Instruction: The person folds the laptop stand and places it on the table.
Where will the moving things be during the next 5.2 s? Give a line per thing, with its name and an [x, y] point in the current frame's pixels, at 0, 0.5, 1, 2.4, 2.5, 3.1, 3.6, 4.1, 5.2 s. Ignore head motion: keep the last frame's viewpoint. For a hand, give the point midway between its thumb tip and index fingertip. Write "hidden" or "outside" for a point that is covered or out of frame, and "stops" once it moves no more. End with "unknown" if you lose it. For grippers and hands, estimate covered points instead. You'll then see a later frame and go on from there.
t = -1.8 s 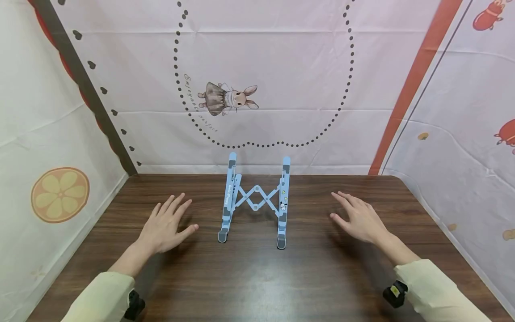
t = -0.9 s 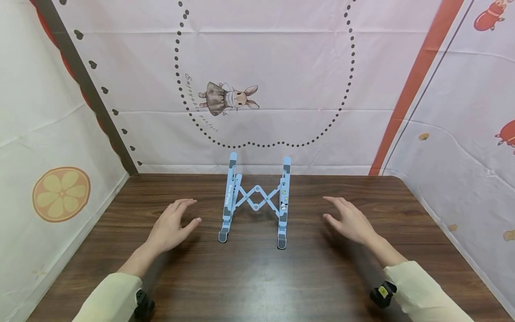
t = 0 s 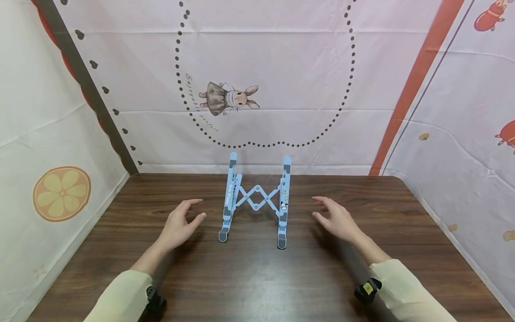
left hand: [199, 208] [203, 208] [208, 206] [220, 201] [221, 201] [224, 203] [224, 204] [225, 204] [230, 208]
right hand: [311, 206] [307, 205] [302, 205] [285, 205] [283, 206] [283, 205] [283, 206] [284, 206] [290, 205]

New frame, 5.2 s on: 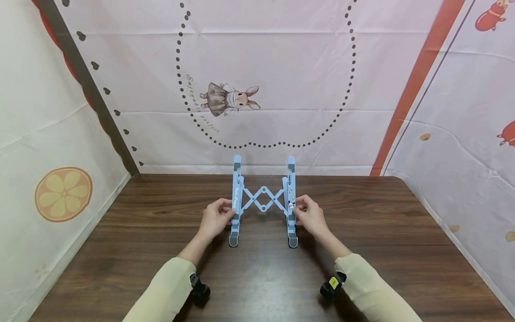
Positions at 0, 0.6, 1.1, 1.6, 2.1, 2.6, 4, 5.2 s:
left hand: [231, 208] [231, 209] [232, 208] [233, 209] [233, 209] [234, 209] [240, 210] [246, 211]
right hand: [291, 206] [291, 206] [291, 206] [291, 206] [290, 206] [289, 206] [284, 207] [279, 208]

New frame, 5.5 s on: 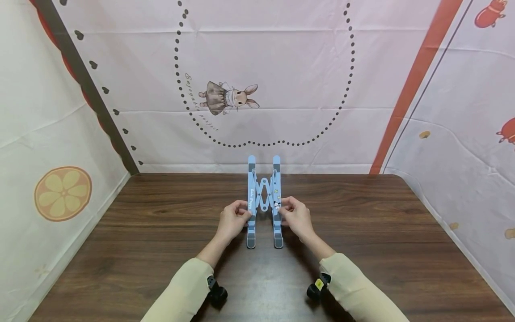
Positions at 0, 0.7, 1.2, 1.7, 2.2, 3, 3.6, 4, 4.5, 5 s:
left hand: [247, 210] [250, 211] [253, 211] [255, 212] [256, 213] [255, 212] [253, 223] [258, 237] [260, 242] [259, 242]
right hand: [276, 207] [273, 207] [270, 208] stops

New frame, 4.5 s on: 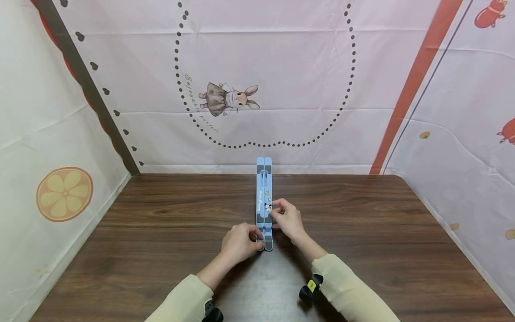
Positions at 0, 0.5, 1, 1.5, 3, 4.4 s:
light blue folding laptop stand: [264, 202] [266, 202] [270, 203] [271, 203] [271, 203] [275, 203]
left hand: [260, 244] [259, 244] [257, 243] [256, 243] [259, 243] [241, 231]

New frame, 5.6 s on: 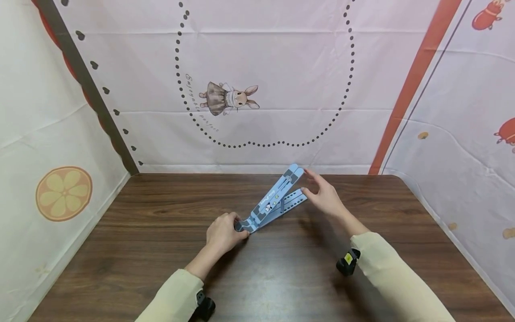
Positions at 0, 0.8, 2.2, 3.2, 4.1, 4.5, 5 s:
left hand: [240, 229] [240, 228] [238, 221] [236, 211] [235, 203] [235, 203] [241, 202]
right hand: [301, 179] [293, 170] [302, 178] [303, 182] stops

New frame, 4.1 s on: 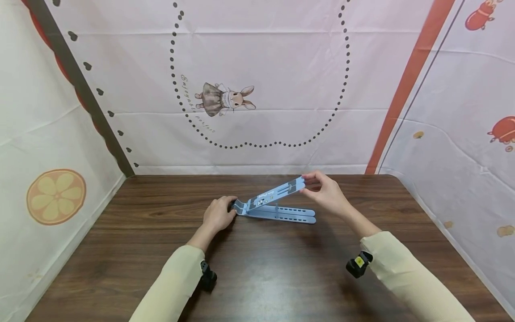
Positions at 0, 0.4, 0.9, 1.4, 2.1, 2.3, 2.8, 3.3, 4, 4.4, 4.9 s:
left hand: [232, 204] [232, 204] [238, 204] [248, 207] stops
right hand: [299, 185] [299, 185] [299, 185] [298, 186] [299, 185] [300, 184] [298, 201] [300, 210] [306, 216] [306, 218] [306, 222]

